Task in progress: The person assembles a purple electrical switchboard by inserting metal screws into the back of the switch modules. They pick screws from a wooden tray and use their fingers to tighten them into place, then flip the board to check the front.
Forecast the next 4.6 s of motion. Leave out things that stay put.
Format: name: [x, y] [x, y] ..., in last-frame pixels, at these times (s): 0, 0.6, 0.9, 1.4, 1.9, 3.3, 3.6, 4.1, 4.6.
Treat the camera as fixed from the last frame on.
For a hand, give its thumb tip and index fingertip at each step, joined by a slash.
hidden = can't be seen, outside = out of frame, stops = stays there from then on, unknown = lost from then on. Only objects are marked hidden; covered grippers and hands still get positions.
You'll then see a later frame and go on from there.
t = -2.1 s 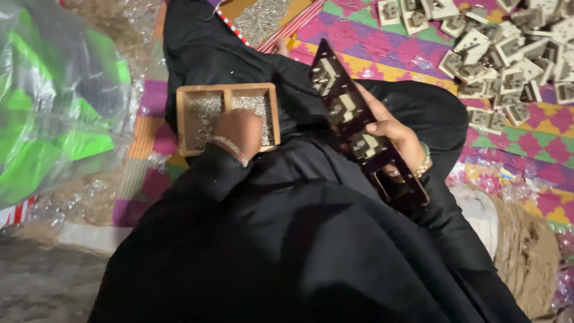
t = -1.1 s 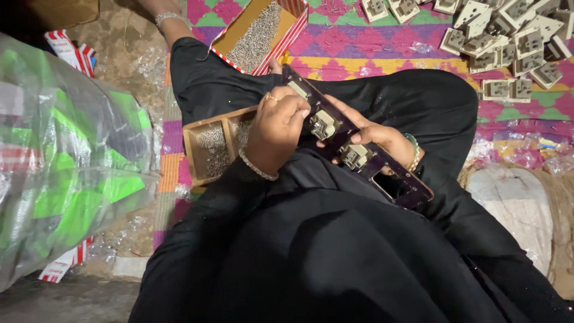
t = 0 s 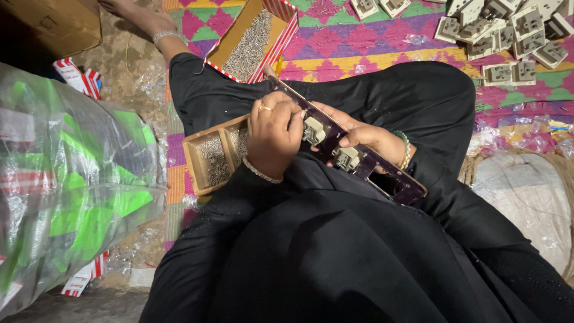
left hand: [300, 112]/[295, 109] [302, 118]/[300, 112] [301, 117]/[298, 114] [301, 117]/[298, 113] [300, 116]/[299, 113] [289, 122]/[300, 110] [289, 123]/[301, 114] [287, 121]/[296, 110] [286, 119]/[295, 110]

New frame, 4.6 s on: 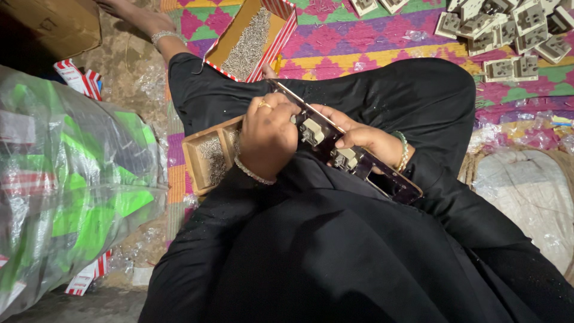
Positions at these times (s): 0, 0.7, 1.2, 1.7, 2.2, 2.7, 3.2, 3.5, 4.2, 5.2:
purple switchboard: [337, 148] [338, 148] [344, 139] [342, 129] [341, 123] [337, 121] [342, 120] stops
left hand: [284, 119]/[294, 109] [294, 124]/[306, 117] [254, 144]/[251, 141] [257, 142]/[256, 144] [281, 127]/[279, 126] [294, 120]/[293, 120] [296, 118]/[295, 118] [295, 119]/[293, 118] [296, 123]/[297, 117] [294, 122]/[291, 114]
right hand: [342, 147]/[304, 110] [342, 146]/[306, 110] [356, 143]/[316, 97] [358, 127]/[324, 98] [361, 120]/[322, 96] [357, 119]/[321, 96] [365, 118]/[326, 97] [366, 116]/[326, 99] [368, 115]/[329, 100] [369, 116]/[330, 99]

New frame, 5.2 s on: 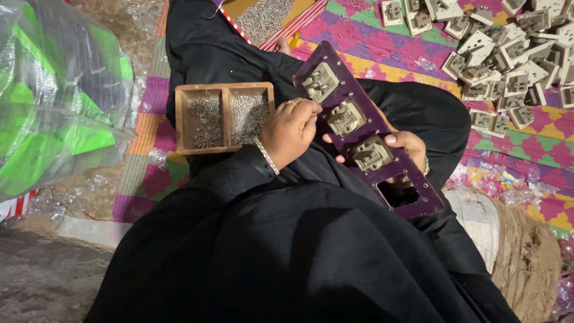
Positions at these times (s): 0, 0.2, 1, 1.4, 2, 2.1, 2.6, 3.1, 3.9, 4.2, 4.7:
purple switchboard: [364, 135] [365, 135] [364, 136] [363, 136] [359, 146] [360, 152] [361, 155] [357, 153] [356, 150] [352, 149] [365, 136]
left hand: [315, 117]/[317, 108] [321, 119]/[317, 110] [320, 120]/[316, 108] [316, 117]/[316, 107] [311, 124]/[312, 114] [313, 131]/[310, 118] [312, 129]/[314, 119] [311, 128]/[313, 118] [310, 127]/[312, 116] [308, 126]/[309, 118] [309, 132]/[308, 126]
right hand: [391, 139]/[357, 108] [391, 141]/[358, 107] [389, 141]/[355, 103] [390, 141]/[358, 109] [379, 151]/[350, 108] [376, 154]/[348, 108] [378, 159]/[352, 111] [371, 158]/[347, 111] [374, 157]/[346, 113] [371, 155]/[341, 112] [355, 161]/[363, 98]

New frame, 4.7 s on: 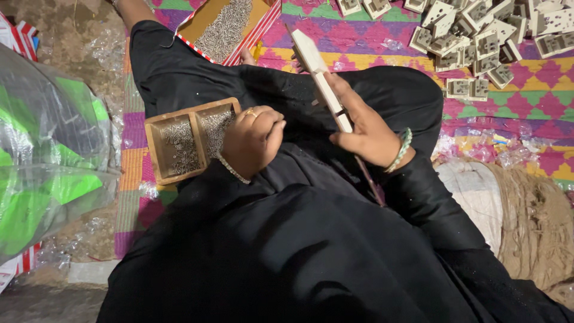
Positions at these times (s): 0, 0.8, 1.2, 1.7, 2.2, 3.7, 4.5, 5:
purple switchboard: [339, 115] [316, 116] [312, 113] [311, 116] [310, 117] [350, 112] stops
left hand: [283, 124]/[279, 118] [299, 127]/[302, 126] [289, 128]/[293, 127] [290, 128]/[293, 126] [290, 127]/[293, 127] [224, 140]/[222, 139] [304, 118]/[304, 118] [317, 115]/[316, 112]
right hand: [335, 142]/[326, 76] [312, 155]/[308, 95] [319, 156]/[325, 108] [313, 157]/[310, 112] [312, 158]/[303, 122] [379, 108]/[342, 98] [379, 110]/[344, 102] [374, 111]/[342, 105]

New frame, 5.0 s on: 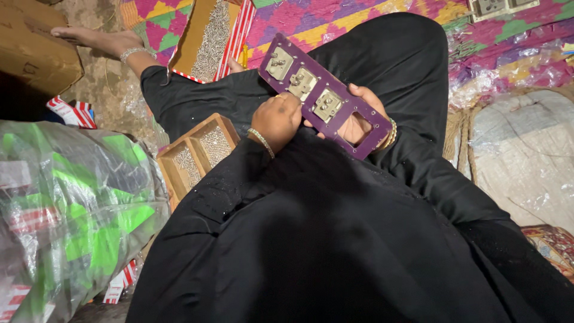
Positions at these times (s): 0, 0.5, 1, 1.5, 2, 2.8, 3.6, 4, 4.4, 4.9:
purple switchboard: [322, 97] [322, 97] [322, 96] [321, 96] [319, 97] [318, 97] [311, 94] [309, 95] [315, 98] [316, 99]
left hand: [299, 107]/[296, 105] [300, 109]/[297, 108] [301, 106]/[301, 104] [297, 104]/[295, 99] [295, 105]/[291, 100] [293, 105]/[290, 99] [215, 142]/[213, 132] [222, 143]/[223, 136] [217, 126]/[213, 127] [301, 83]/[302, 79]
right hand: [352, 84]/[315, 90] [352, 85]/[315, 90] [355, 85]/[316, 89] [353, 85]/[313, 90] [352, 84]/[311, 90] [349, 85]/[309, 91] [343, 83]/[303, 82] [342, 84]/[300, 79] [344, 84]/[303, 89] [343, 86]/[307, 92]

